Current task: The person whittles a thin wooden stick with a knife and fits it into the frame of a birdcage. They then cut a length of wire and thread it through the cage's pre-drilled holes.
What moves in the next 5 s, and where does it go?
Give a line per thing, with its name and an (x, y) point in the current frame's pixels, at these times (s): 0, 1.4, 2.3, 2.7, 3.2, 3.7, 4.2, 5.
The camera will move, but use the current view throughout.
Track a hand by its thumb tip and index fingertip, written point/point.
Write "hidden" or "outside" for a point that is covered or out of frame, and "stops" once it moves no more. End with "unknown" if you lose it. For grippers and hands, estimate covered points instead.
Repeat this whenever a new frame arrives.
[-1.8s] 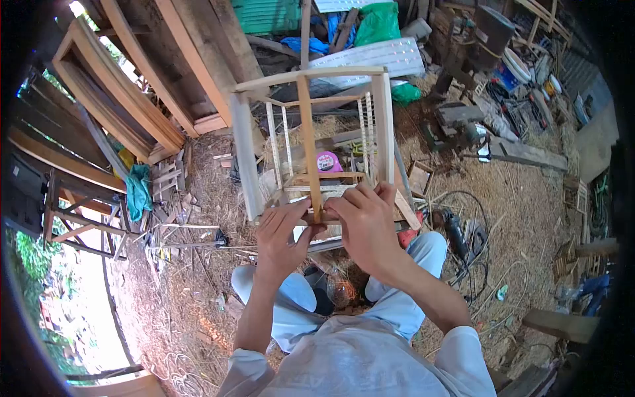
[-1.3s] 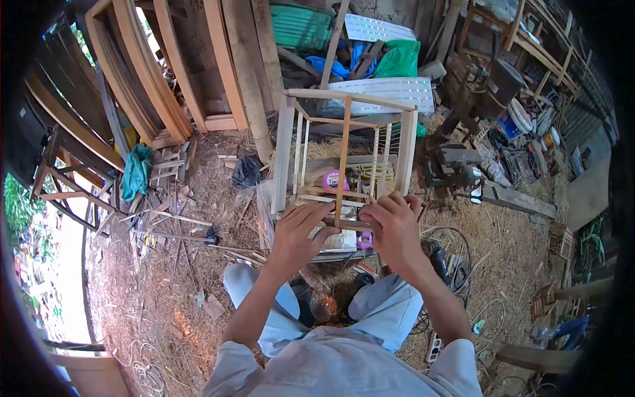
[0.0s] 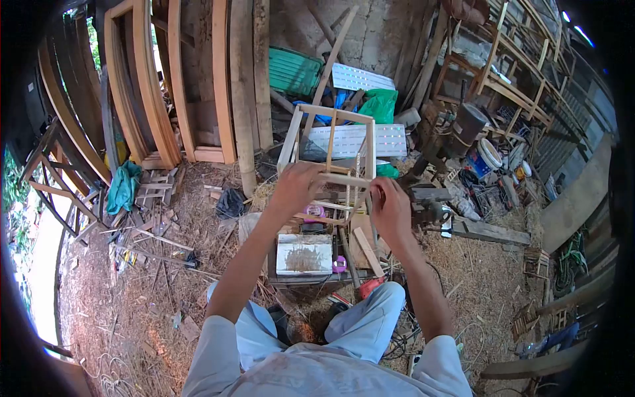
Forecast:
wooden birdcage frame: (330, 164) (323, 188) stops
knife with a dark handle: hidden hidden (331, 276) (262, 294) (261, 290) (270, 287) (280, 294) (314, 316)
thin wooden stick: hidden hidden hidden hidden hidden hidden (233, 281) (314, 305)
left hand: (322, 180)/(323, 164) (320, 177)/(321, 156) (288, 285)/(283, 272) (193, 280)/(191, 273) (246, 282)/(244, 279) (250, 273)/(245, 270) (229, 273)/(229, 271) (307, 318)/(311, 316)
right hand: (377, 187)/(377, 183) (351, 255)/(357, 252) (326, 291)/(326, 291) (272, 311)/(273, 311) (257, 290)/(262, 292) (266, 292)/(269, 292) (270, 295)/(273, 294) (316, 310)/(324, 311)

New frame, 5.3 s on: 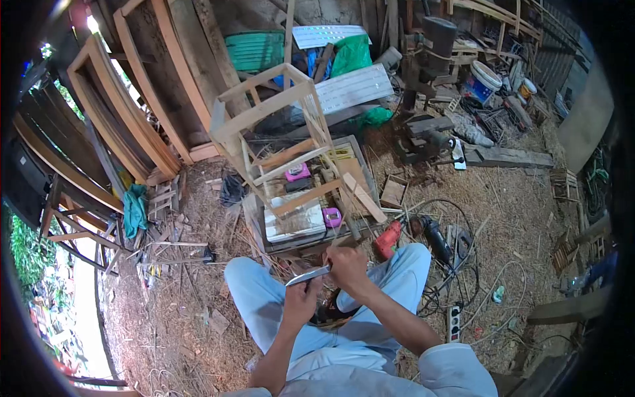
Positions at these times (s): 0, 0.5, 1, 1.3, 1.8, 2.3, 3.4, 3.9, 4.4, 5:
knife with a dark handle: (312, 274) (377, 185) (288, 282) (316, 246) (390, 208) (307, 280) (315, 269) (327, 240) (299, 279) (331, 249)
thin wooden stick: (323, 266) (316, 287) (289, 265) (303, 280) (313, 288) (323, 264) (306, 271) (302, 273) (313, 270) (301, 261)
left hand: (319, 274)/(321, 276) (302, 302)/(307, 308) (276, 285)/(282, 284) (297, 286)/(303, 293) (298, 301)/(303, 306) (314, 286)/(319, 291) (290, 296)/(295, 295) (291, 298)/(294, 299) (299, 289)/(303, 286) (278, 294)/(282, 288)
right hand: (326, 257)/(331, 257) (387, 186)/(390, 189) (299, 267)/(298, 266) (328, 246)/(329, 245) (396, 206)/(398, 209) (327, 266)/(329, 268) (322, 270)/(326, 268) (346, 239)/(349, 238) (319, 267)/(322, 266) (343, 247)/(347, 246)

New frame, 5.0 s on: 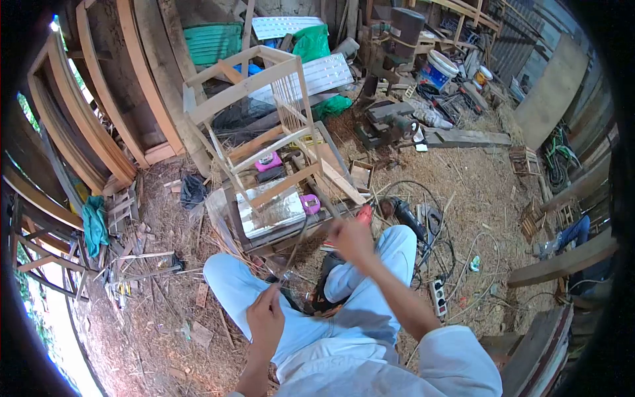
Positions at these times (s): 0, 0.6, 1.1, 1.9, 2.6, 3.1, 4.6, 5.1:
knife with a dark handle: (319, 235) (340, 252) (303, 260) (308, 267) (372, 207) (310, 274) (321, 277) (376, 215)
thin wooden stick: (294, 252) (301, 256) (309, 254) (311, 254) (326, 268) (326, 260) (326, 264) (325, 267)
left hand: (275, 292)/(278, 284) (285, 290)/(289, 284) (292, 287)/(295, 282) (300, 283)/(304, 265) (304, 306)/(315, 291) (314, 287)/(320, 278) (317, 285)/(319, 274) (313, 293)/(314, 279)
right hand: (332, 231)/(336, 230) (338, 238)/(332, 248) (313, 263)/(306, 263) (321, 269)/(325, 263) (379, 208)/(380, 219) (321, 272)/(325, 261) (332, 265)/(334, 259) (350, 220)/(341, 221)

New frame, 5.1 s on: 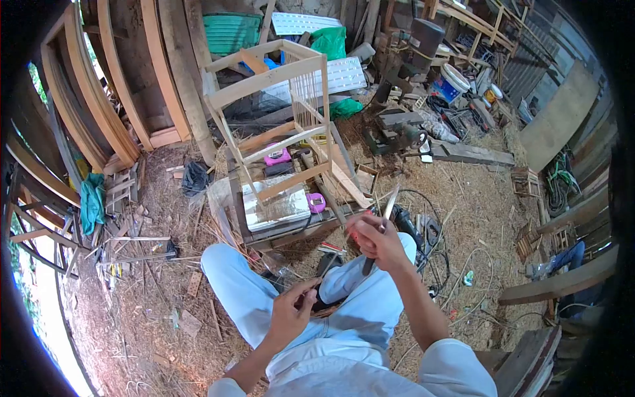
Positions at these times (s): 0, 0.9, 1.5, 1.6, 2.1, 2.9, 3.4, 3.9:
knife with a dark handle: (385, 218) (329, 239) (312, 271) (313, 269) (390, 207) (391, 213) (326, 258) (332, 264)
thin wooden stick: (328, 266) (297, 287) (310, 289) (310, 287) (300, 275) (314, 284) (325, 275) (336, 267)
left hand: (314, 291)/(316, 277) (300, 270)/(306, 252) (318, 276)/(322, 280) (318, 276)/(322, 274) (304, 282)/(309, 273) (312, 282)/(320, 268) (326, 278)/(330, 269) (328, 277)/(328, 272)
right hand: (360, 221)/(349, 222) (342, 258)/(346, 238) (340, 252)/(341, 252) (344, 247)/(343, 249) (397, 209)/(401, 207) (386, 220)/(389, 223) (355, 253)/(355, 250) (350, 268)/(350, 263)

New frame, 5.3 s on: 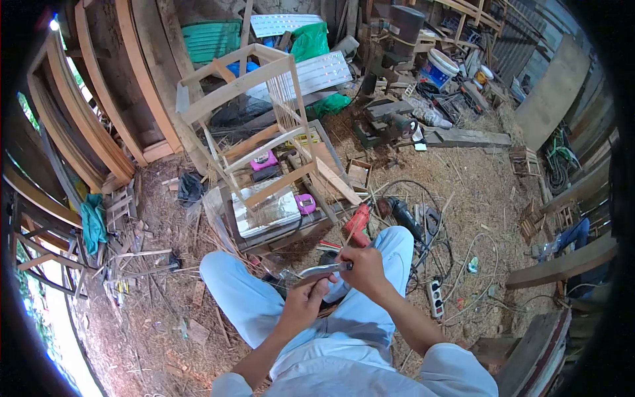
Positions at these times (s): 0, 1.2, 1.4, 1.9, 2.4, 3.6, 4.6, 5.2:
knife with a dark handle: (325, 269) (364, 248) (316, 275) (363, 239) (374, 205) (314, 225) (276, 232) (272, 235)
thin wooden stick: (335, 260) (320, 269) (335, 257) (335, 269) (318, 265) (261, 232) (242, 250) (241, 246)
left hand: (326, 278)/(334, 278) (311, 283)/(312, 280) (318, 286)/(319, 280) (323, 291)/(325, 289) (296, 280)/(299, 272) (240, 219)/(238, 218) (260, 226)/(258, 223) (254, 233)/(253, 229)
right hand: (343, 261)/(340, 254) (368, 244)/(368, 239) (332, 269)/(336, 264) (371, 230)/(372, 224) (344, 232)/(339, 236) (303, 233)/(305, 239) (288, 247)/(292, 237) (285, 243)/(286, 234)

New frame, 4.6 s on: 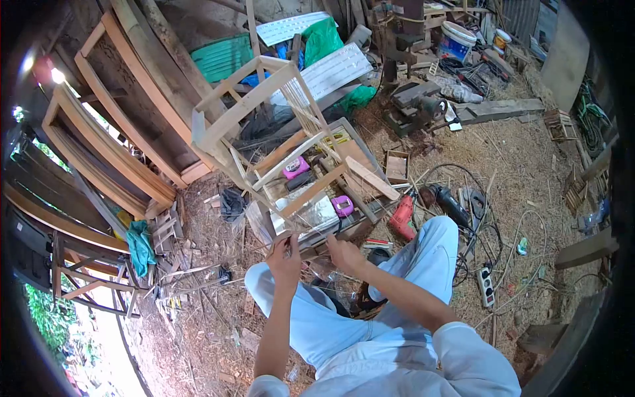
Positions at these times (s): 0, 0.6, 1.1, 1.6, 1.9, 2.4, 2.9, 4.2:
knife with a dark handle: (316, 238) (312, 242) (309, 233) (308, 250) (305, 250) (318, 239) (311, 238) (321, 234)
left hand: (296, 236)/(294, 233) (291, 243)/(289, 240) (289, 246)/(288, 243) (291, 245)/(287, 243) (288, 247)/(285, 245) (289, 245)/(286, 242) (288, 243)/(285, 241) (293, 243)/(290, 242)
right hand: (329, 252)/(332, 241) (325, 248)/(326, 239) (324, 242)/(327, 236) (320, 246)/(323, 242) (322, 255)/(319, 243) (335, 246)/(334, 234) (320, 247)/(320, 239) (332, 248)/(336, 244)

